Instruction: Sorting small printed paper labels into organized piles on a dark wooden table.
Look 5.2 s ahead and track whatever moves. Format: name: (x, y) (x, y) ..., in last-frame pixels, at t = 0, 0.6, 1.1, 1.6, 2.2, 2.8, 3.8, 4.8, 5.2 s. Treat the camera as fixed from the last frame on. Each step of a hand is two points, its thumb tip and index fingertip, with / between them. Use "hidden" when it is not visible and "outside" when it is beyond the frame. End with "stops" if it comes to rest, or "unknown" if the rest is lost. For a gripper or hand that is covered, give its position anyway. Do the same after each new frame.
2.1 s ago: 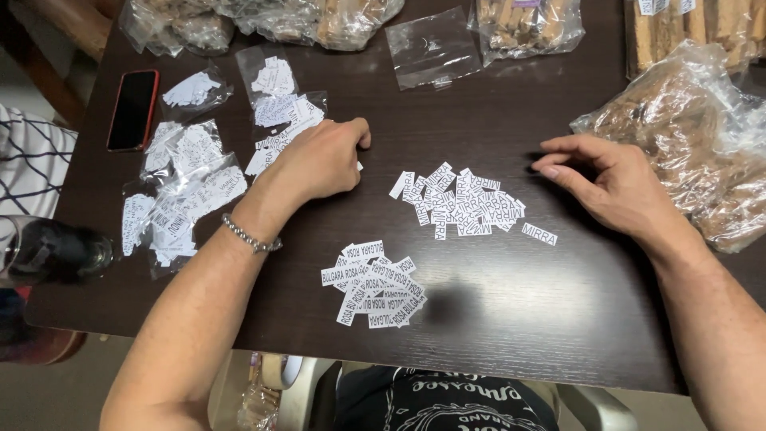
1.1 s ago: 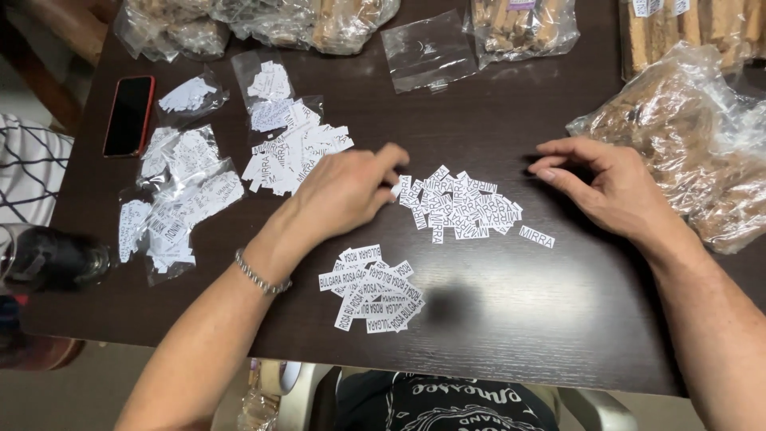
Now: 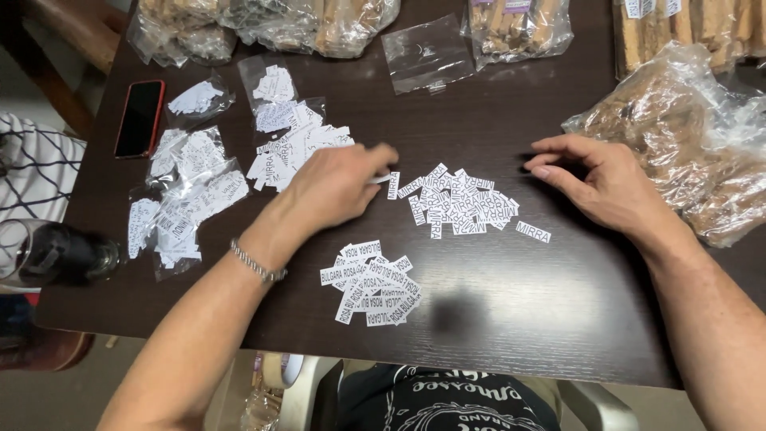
white paper label: (381, 178) (296, 250) (300, 229) (342, 204) hidden hidden hidden hidden hidden
small square ROSA label: hidden (336, 167) (336, 167) (336, 167) (336, 167) (359, 210) hidden hidden hidden
left hand: (377, 187)/(393, 164) (286, 307)/(272, 266) (276, 233)/(293, 219) (336, 206)/(350, 195) (321, 139)/(324, 108) (301, 209)/(312, 158) (338, 159)/(336, 112) (321, 159)/(336, 112) (363, 152)/(394, 89)

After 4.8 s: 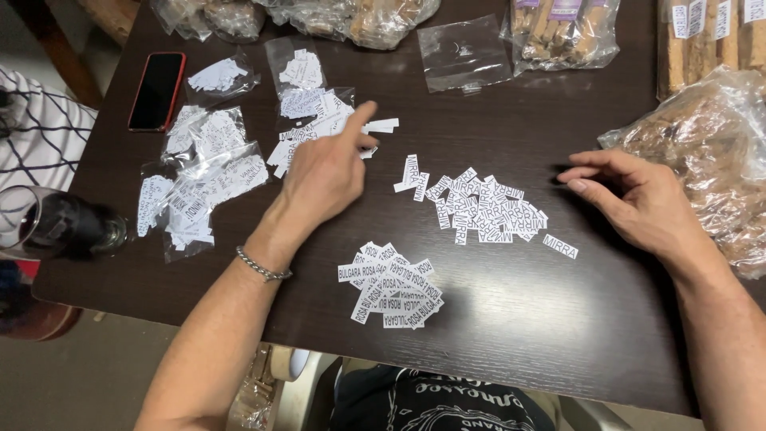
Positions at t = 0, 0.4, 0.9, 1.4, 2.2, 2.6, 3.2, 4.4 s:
white MIRRA label: (382, 125) (382, 125) (382, 125) (382, 125) (382, 125) (382, 125) (382, 125) (408, 113)
white MIRRA label: hidden (432, 149) (463, 166) stops
white MIRRA label: (412, 169) (411, 169) (410, 169) (485, 114) (475, 118) (475, 137) (476, 169) hidden
white MIRRA label: (406, 186) (406, 186) (406, 177) (407, 170) (399, 158) (395, 151) (417, 185) hidden
left hand: (350, 153)/(371, 106) (392, 150)/(433, 89) (408, 186)/(420, 123) (401, 172)/(419, 123) (391, 157)/(417, 134) (385, 148)/(387, 113) (415, 182)/(423, 166) (394, 113)/(411, 100)
right hand: (572, 186)/(568, 160) (572, 187)/(569, 162) (572, 186)/(568, 163) (573, 186)/(568, 161) (483, 118)/(483, 111) (489, 112)/(493, 110) (484, 174)/(475, 149) (542, 153)/(538, 133)

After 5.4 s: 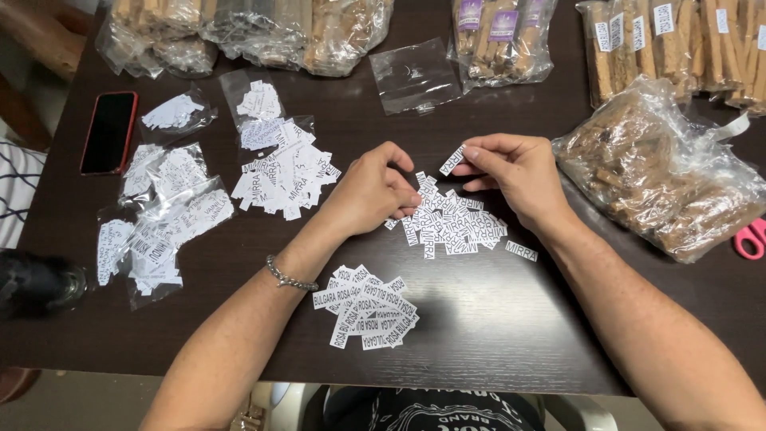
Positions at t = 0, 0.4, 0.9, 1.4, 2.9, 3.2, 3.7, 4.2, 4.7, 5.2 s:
white MIRRA label: hidden hidden hidden hidden hidden hidden hidden (403, 189) (433, 213) (430, 207)
left hand: (415, 201)/(413, 172) (318, 143)/(306, 117) (306, 163)/(323, 147) (308, 188)/(329, 131) (300, 165)/(302, 129) (320, 159)/(327, 130) (294, 162)/(284, 132) (396, 195)/(404, 179) (418, 214)/(431, 208) (425, 214)/(428, 205)
right hand: (466, 151)/(461, 144) (510, 122)/(515, 103) (504, 132)/(506, 120) (500, 136)/(502, 115) (493, 141)/(494, 124) (495, 140)/(496, 123) (490, 142)/(491, 125) (450, 181)/(448, 160) (439, 214)/(435, 212) (442, 211)/(438, 212)

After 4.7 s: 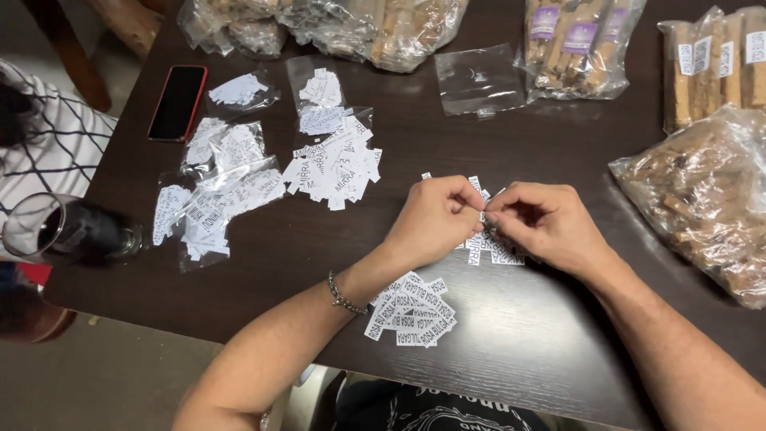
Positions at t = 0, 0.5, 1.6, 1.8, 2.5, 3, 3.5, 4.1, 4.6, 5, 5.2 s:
white MIRRA label: (483, 218) (482, 212) (441, 242) stops
white MIRRA label: hidden hidden hidden hidden (379, 149) (379, 149) (379, 149) (379, 149) (387, 145) (392, 141) (409, 159)
left hand: (469, 217)/(483, 213) (477, 218)/(481, 209) (398, 155)/(398, 126) (362, 150)/(372, 129) (417, 189)/(443, 154) (392, 160)/(407, 164) (400, 176)/(403, 157) (429, 225)/(450, 203) (380, 147)/(388, 143) (377, 138)/(390, 134) (398, 150)/(415, 141)
right hand: (490, 220)/(486, 217) (494, 218)/(490, 217) (557, 150)/(550, 150) (562, 147)/(555, 148) (541, 163)/(539, 154) (538, 163)/(534, 150) (538, 164)/(534, 151) (535, 163)/(532, 157) (539, 161)/(534, 150) (536, 164)/(530, 152) (535, 164)/(529, 154)

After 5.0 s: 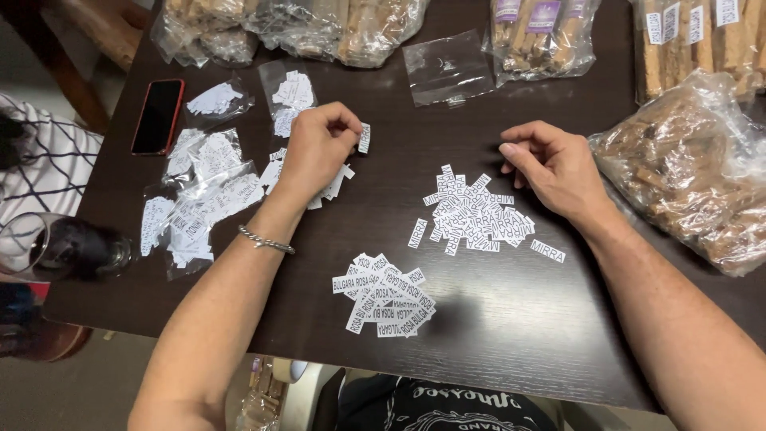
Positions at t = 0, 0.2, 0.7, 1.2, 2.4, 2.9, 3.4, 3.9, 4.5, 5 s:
white MIRRA label: (365, 138) (382, 154) (432, 184) hidden hidden hidden hidden hidden hidden hidden
white paper label: hidden hidden hidden hidden (365, 163) (424, 177) (416, 191) stops
left hand: (350, 136)/(361, 131) (370, 146)/(385, 135) (338, 176)/(347, 145) (347, 178)/(373, 157) (381, 148)/(379, 131) (409, 178)/(424, 185) (302, 163)/(308, 145) (339, 203)/(324, 165) (360, 206)/(375, 174) (333, 196)/(349, 153)
right hand: (506, 148)/(501, 137) (505, 149)/(500, 139) (505, 148)/(499, 140) (507, 148)/(502, 139) (506, 147)/(501, 138) (505, 147)/(500, 140) (529, 127)/(526, 117) (522, 133)/(520, 133) (516, 134)/(512, 128) (514, 135)/(510, 129)

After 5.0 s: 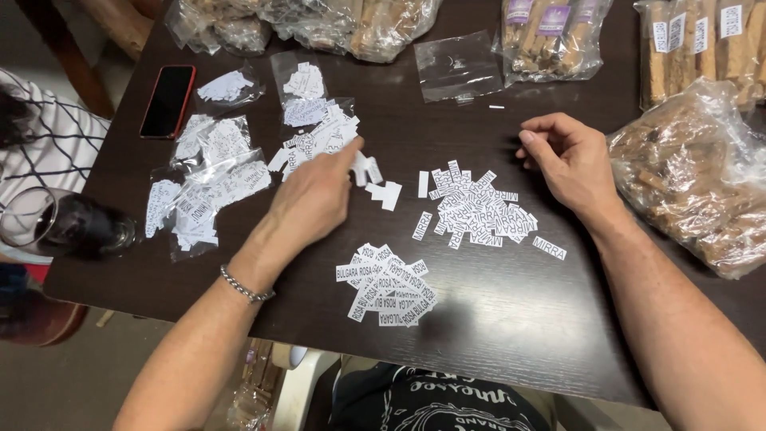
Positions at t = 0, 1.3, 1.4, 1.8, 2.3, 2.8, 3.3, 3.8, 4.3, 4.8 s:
white MIRRA label: (372, 170) (406, 156) stops
small bunch of white labels: (384, 194) (391, 191) (387, 190) (376, 181) (363, 170) (386, 194) (375, 177) (386, 176) (372, 177) (391, 168)
left hand: (341, 186)/(359, 145) (383, 209)/(389, 149) (369, 191)/(391, 149) (375, 192)/(407, 161) (349, 172)/(349, 145) (374, 184)/(371, 151) (334, 188)/(356, 167) (361, 177)/(384, 154) (365, 209)/(369, 203) (355, 202)/(388, 173)

